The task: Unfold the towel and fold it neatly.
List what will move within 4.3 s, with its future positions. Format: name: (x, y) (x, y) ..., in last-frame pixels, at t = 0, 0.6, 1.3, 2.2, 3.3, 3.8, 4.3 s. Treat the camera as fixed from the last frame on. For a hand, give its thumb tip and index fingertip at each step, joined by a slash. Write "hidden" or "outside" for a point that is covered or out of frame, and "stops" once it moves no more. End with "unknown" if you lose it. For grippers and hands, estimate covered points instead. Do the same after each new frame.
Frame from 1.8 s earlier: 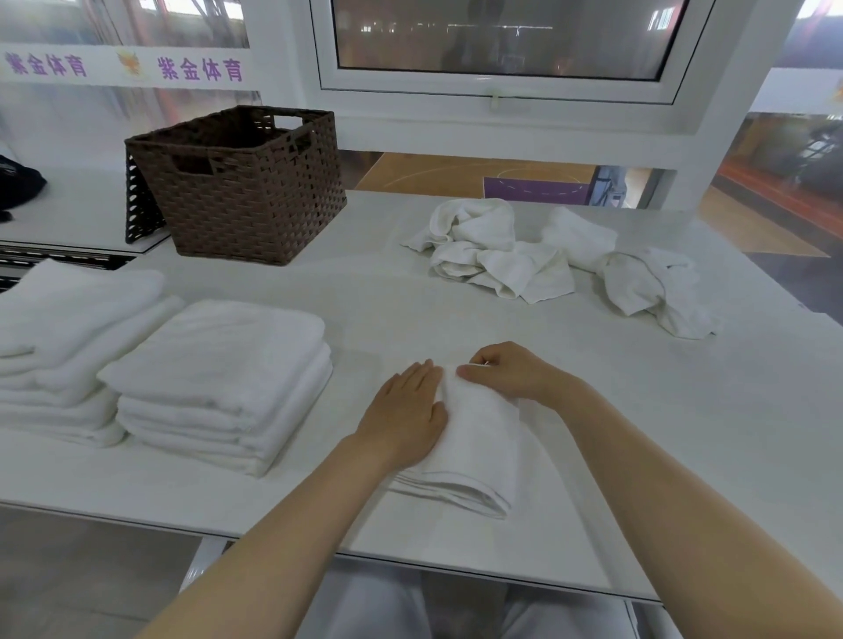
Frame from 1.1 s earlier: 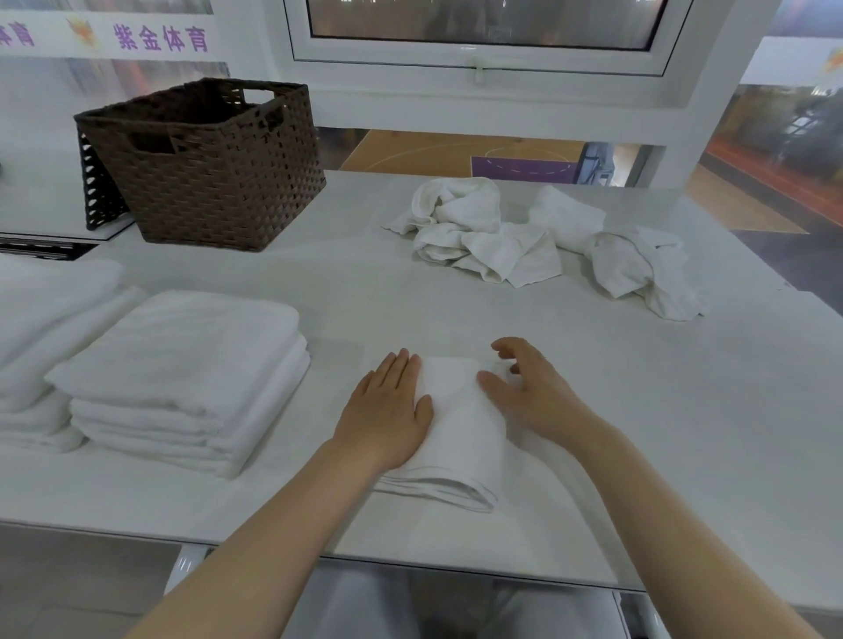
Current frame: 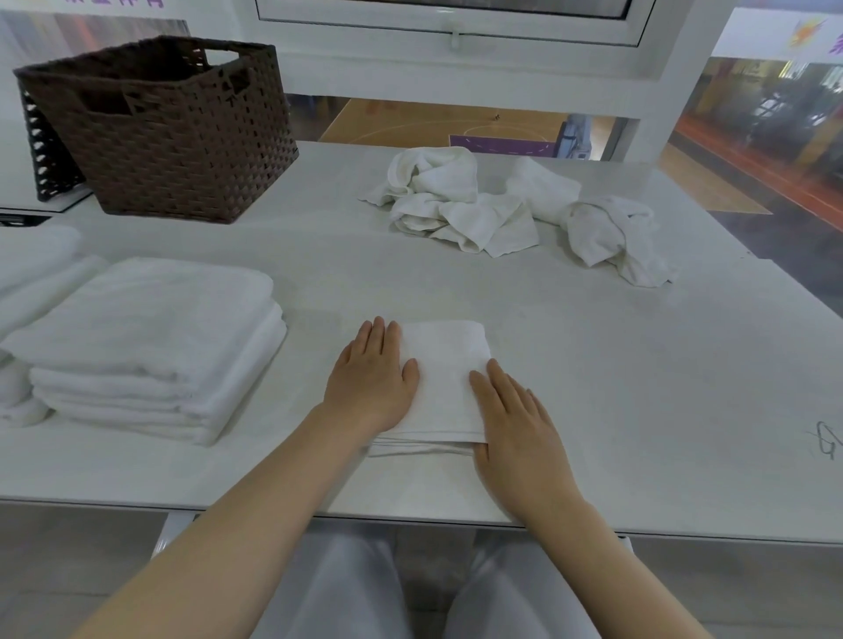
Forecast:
white towel: (432, 386) (424, 390) (437, 398) (447, 438) (166, 292) (185, 285) (200, 295)
left hand: (408, 355)/(390, 317) (411, 357)/(390, 318) (388, 357)/(394, 336) (396, 406)/(399, 385) (42, 358)/(48, 340) (36, 358)/(92, 281) (171, 269)/(195, 260)
right hand: (491, 448)/(482, 384) (427, 373)/(444, 333) (459, 358)/(461, 329) (468, 398)/(469, 386) (197, 362)/(156, 343) (191, 344)/(146, 306) (196, 288)/(200, 265)

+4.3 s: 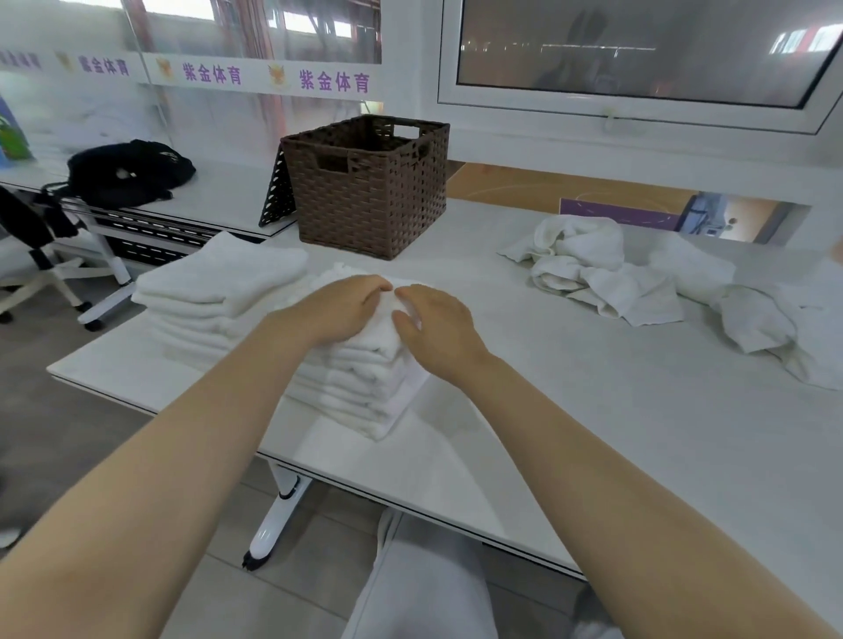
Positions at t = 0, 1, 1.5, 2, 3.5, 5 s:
white towel: (369, 316) (343, 327) stops
white towel with gold lettering: (622, 289) (622, 289) (622, 289) (618, 285) (582, 306) (586, 309)
left hand: (379, 294)/(391, 289) (544, 342)/(542, 316) (566, 370)/(565, 349) (567, 359)/(569, 344) (566, 343)/(574, 347) (556, 302)/(560, 320)
right hand: (399, 312)/(399, 294) (581, 402)/(581, 382) (624, 381)/(625, 370) (638, 328)/(654, 324) (619, 366)/(607, 361) (651, 351)/(639, 349)

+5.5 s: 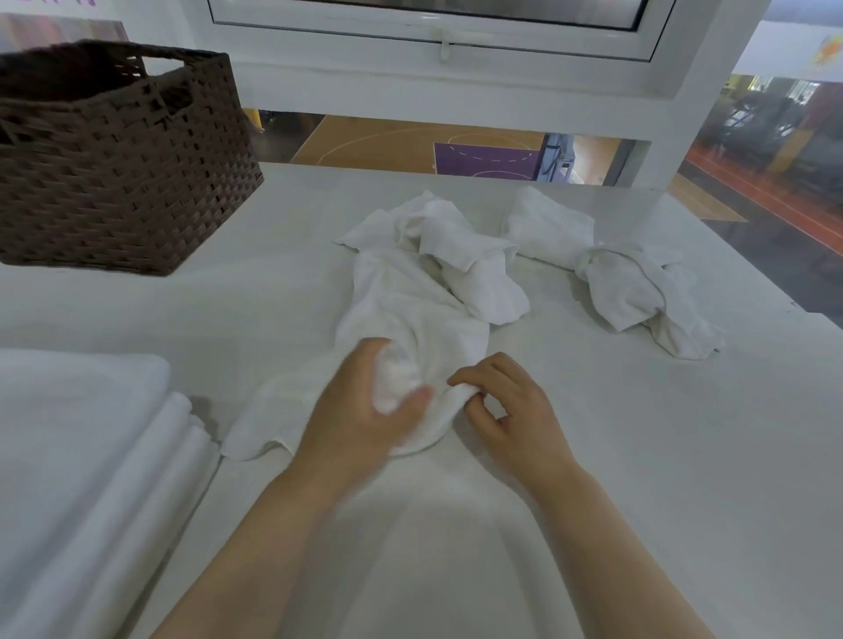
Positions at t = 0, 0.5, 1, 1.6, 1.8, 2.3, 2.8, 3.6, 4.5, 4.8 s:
white towel with gold lettering: (402, 349) (396, 347) (410, 356) (408, 343) (423, 347) (410, 344) (433, 359) (409, 359) (416, 348) (413, 368)
left hand: (436, 387)/(405, 355) (424, 402)/(431, 404) (395, 377)/(398, 381) (314, 375)/(338, 354) (373, 390)/(397, 359) (407, 394)/(411, 392) (401, 380)/(401, 373) (378, 370)/(383, 371) (333, 342)/(340, 340) (313, 345)/(316, 336)
right hand: (473, 391)/(452, 383) (447, 406)/(445, 379) (476, 384)/(478, 386) (468, 412)/(468, 404) (496, 367)/(490, 369) (460, 400)/(470, 394) (533, 382)/(547, 379) (490, 385)/(493, 376) (568, 339)/(566, 325) (505, 367)/(505, 375)

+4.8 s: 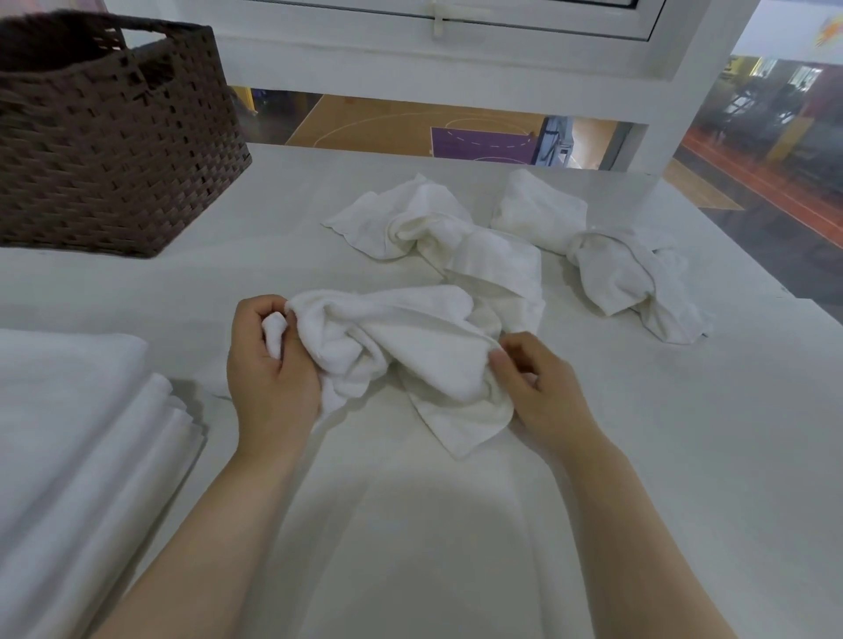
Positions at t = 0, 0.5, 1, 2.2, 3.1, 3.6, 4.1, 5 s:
white towel with gold lettering: (395, 349) (378, 346) (371, 337) (392, 350) (387, 347) (391, 346) (394, 351) (456, 331)
left hand: (296, 326)/(298, 317) (265, 314)/(265, 316) (275, 309)/(277, 319) (367, 334)/(373, 337) (393, 369)/(399, 369) (407, 379)/(402, 380) (409, 392)/(430, 384) (325, 348)/(325, 350)
right hand: (491, 350)/(491, 358) (507, 385)/(489, 370) (431, 412)/(424, 417) (388, 403)/(379, 408) (414, 374)/(411, 371) (469, 360)/(456, 368) (477, 352)/(476, 347) (598, 242)/(595, 216)

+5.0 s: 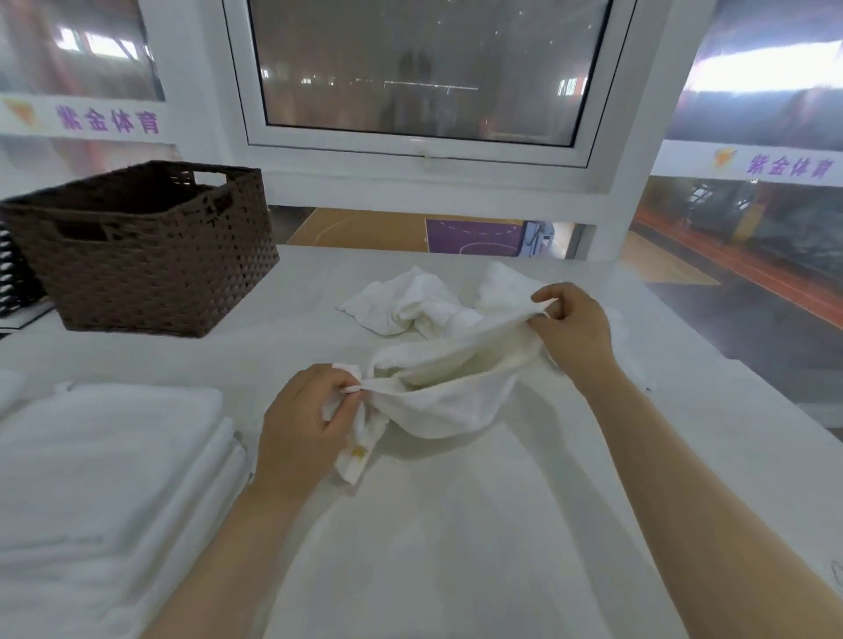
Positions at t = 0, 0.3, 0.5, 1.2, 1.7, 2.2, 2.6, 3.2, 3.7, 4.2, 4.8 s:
white towel with gold lettering: (441, 379) (455, 362) (458, 354) (442, 316) (448, 327) (452, 337) (439, 339) (451, 360) (437, 281) (431, 451) (432, 411)
left hand: (354, 389)/(353, 392) (332, 281)/(323, 296) (299, 174)/(292, 187) (195, 26)/(193, 55) (240, 86)/(235, 121) (224, 107)/(223, 61) (201, 91)/(208, 124) (197, 70)/(223, 147) (230, 123)/(249, 148) (260, 216)/(263, 239) (302, 304)/(301, 326)
right hand: (537, 317)/(532, 300) (604, 265)/(586, 239) (665, 213)/(630, 191) (669, 123)/(775, 150) (703, 110)/(754, 154) (694, 107)/(687, 111) (691, 144)/(673, 152) (706, 124)/(678, 152) (675, 160)/(650, 175) (639, 222)/(635, 249) (567, 320)/(564, 332)

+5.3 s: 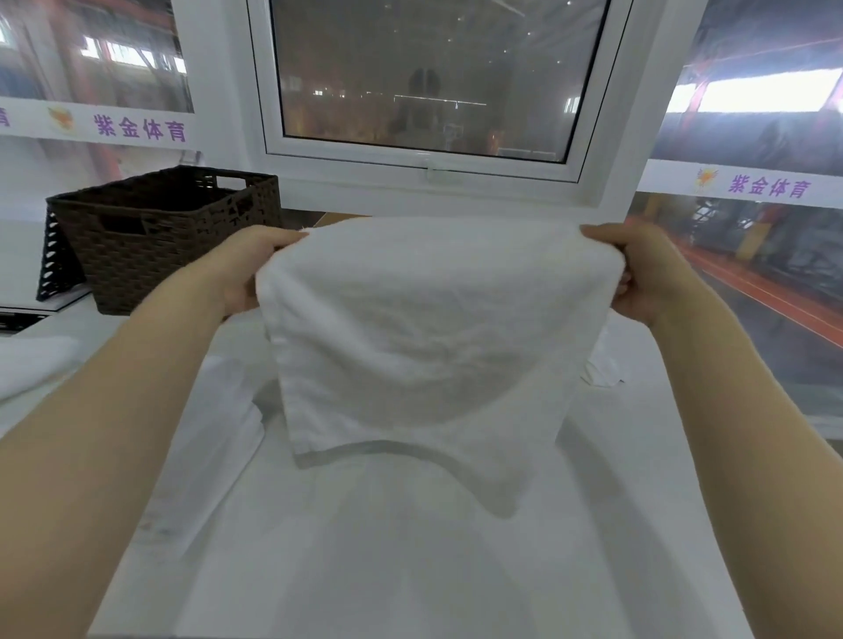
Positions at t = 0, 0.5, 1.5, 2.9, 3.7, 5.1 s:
white towel with gold lettering: (435, 336) (420, 408) (421, 443) (431, 443) (436, 431) (433, 516)
left hand: (311, 245)/(328, 252) (325, 308)/(320, 320) (309, 449)/(308, 461) (326, 468)/(334, 461) (305, 440)/(308, 455) (338, 437)/(324, 443)
right hand: (581, 237)/(597, 246) (529, 328)/(525, 338) (541, 453)/(535, 464) (544, 496)/(520, 488) (549, 481)/(537, 473) (533, 455)/(546, 473)

